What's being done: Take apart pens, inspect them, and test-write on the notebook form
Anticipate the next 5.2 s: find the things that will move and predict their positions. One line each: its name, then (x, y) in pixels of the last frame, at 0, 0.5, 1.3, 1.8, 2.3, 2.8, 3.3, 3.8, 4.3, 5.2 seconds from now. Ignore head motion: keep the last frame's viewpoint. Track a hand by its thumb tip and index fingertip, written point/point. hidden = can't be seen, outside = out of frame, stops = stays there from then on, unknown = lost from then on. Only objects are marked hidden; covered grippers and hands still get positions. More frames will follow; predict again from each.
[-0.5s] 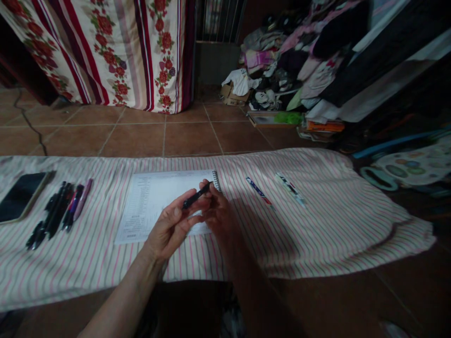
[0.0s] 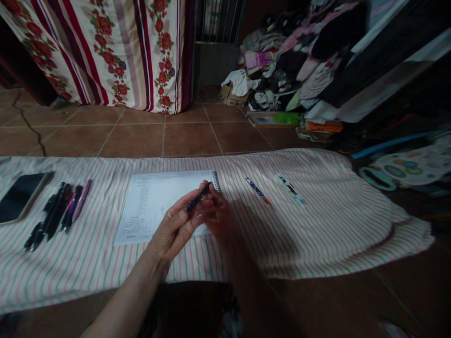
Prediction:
black click pen: (198, 197) (198, 199) (202, 206) (197, 208) (192, 216) (192, 212) (211, 186) (191, 190) (188, 196) (193, 193)
left hand: (188, 210)/(199, 192) (189, 213)/(198, 196) (197, 231)/(204, 205) (192, 250)/(202, 213) (184, 246)/(198, 223) (191, 223)/(204, 201) (173, 217)/(183, 213) (172, 225)/(179, 217) stops

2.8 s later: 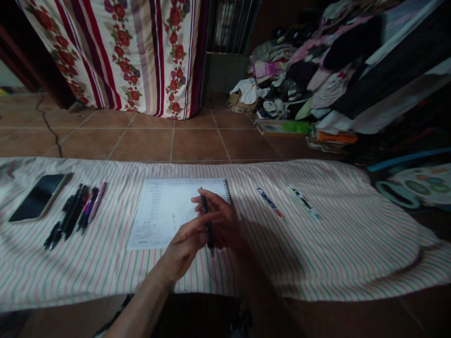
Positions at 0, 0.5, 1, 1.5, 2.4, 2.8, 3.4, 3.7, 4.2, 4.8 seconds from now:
black click pen: (208, 223) (223, 197) (201, 198) (198, 205) (203, 202) (202, 205) (219, 199) (226, 196) (235, 195) (278, 199)
left hand: (209, 236)/(220, 213) (187, 226)/(197, 222) (183, 233)/(190, 225) (183, 234)/(190, 225) (184, 232)/(189, 227) (183, 232)/(190, 227) (186, 229)/(190, 225) (188, 226)/(189, 224) stops
right hand: (209, 210)/(202, 192) (207, 192)/(200, 192) (186, 197)/(184, 201) (188, 200)/(186, 200) (191, 198)/(189, 197) (194, 198)/(192, 196) (205, 193)/(203, 193) (213, 192)/(208, 197) (221, 194)/(216, 197) (274, 205)/(274, 200)

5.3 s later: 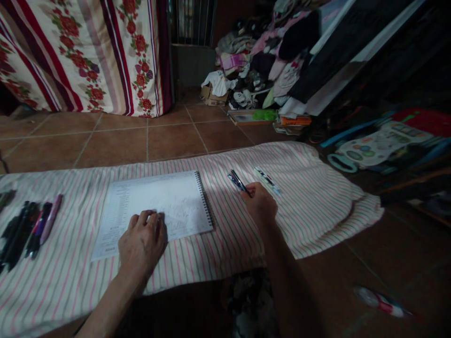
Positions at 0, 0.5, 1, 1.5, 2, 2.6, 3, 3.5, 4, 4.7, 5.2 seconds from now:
pink pen: (51, 220) (51, 220) (51, 220) (51, 220) (51, 220) (51, 220) (51, 220) (51, 220) (53, 213) (60, 214) (72, 211)
left hand: (162, 221)/(161, 218) (162, 222)/(162, 217) (163, 222)/(163, 217) (163, 223)/(163, 217) (162, 223)/(162, 217) (159, 223)/(162, 219) (149, 219)/(152, 222) (81, 222)/(81, 219) (60, 228)/(60, 225) (52, 229)/(52, 222) (44, 233)/(55, 225)
right hand: (244, 193)/(247, 189) (244, 195)/(247, 192) (241, 193)/(245, 190) (241, 191)/(245, 189) (240, 189)/(243, 186) (197, 193)/(193, 187) (183, 196)/(179, 193) stops

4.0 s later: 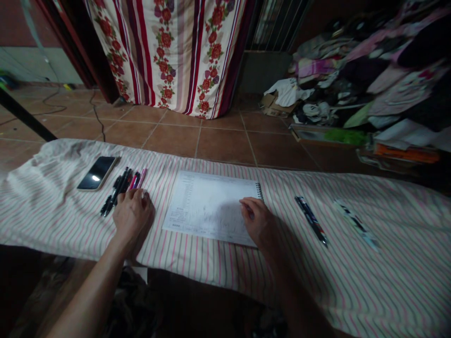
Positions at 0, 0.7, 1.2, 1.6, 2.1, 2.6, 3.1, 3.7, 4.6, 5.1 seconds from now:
pink pen: (141, 182) (144, 184) (150, 185) (150, 185) (154, 184) (174, 184) (202, 199) (216, 203) (219, 206) (235, 204)
left hand: (148, 196)/(145, 193) (142, 195)/(140, 188) (137, 195)/(141, 191) (147, 194)/(145, 191) (154, 192)/(153, 190) (186, 192)/(184, 191) (222, 203)/(216, 201) (236, 205)/(232, 201) (244, 207)/(236, 202) (226, 198)/(228, 201)
right hand: (244, 205)/(239, 203) (244, 205)/(239, 202) (244, 206)/(239, 202) (244, 206)/(239, 203) (244, 206)/(239, 202) (242, 205)/(237, 200) (233, 205)/(228, 201) (245, 203)/(241, 204) (247, 203)/(243, 207) (262, 203)/(259, 204)

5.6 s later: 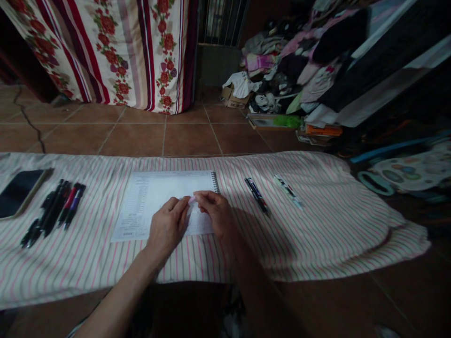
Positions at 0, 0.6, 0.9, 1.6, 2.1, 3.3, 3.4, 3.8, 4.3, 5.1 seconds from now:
left hand: (188, 208)/(190, 199) (188, 208)/(192, 204) (187, 207)/(190, 202) (191, 210)/(191, 206) (188, 209)/(190, 205) (189, 208)/(191, 206) (190, 208)/(192, 207) (190, 208)/(190, 204) (189, 208)/(191, 207) (187, 207)/(189, 210)
right hand: (196, 195)/(194, 196) (197, 195)/(194, 196) (197, 194)/(192, 192) (197, 194)/(195, 195) (196, 193)/(194, 194) (195, 194)/(195, 197) (196, 194)/(195, 196) (189, 198)/(190, 197) (197, 194)/(196, 196) (194, 196)/(201, 183)

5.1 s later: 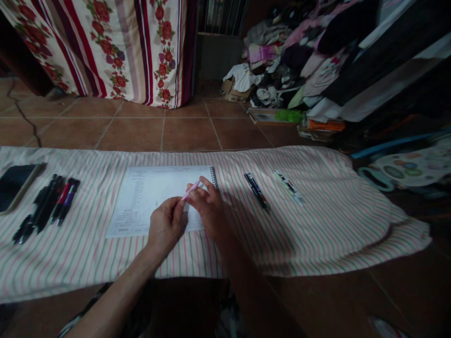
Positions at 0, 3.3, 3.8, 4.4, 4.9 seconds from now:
left hand: (184, 203)/(186, 206) (178, 201)/(180, 205) (181, 208)/(184, 205) (184, 210)/(186, 208) (189, 211)/(187, 201)
right hand: (191, 192)/(199, 179) (235, 201)/(229, 192) (206, 190)/(204, 195) stops

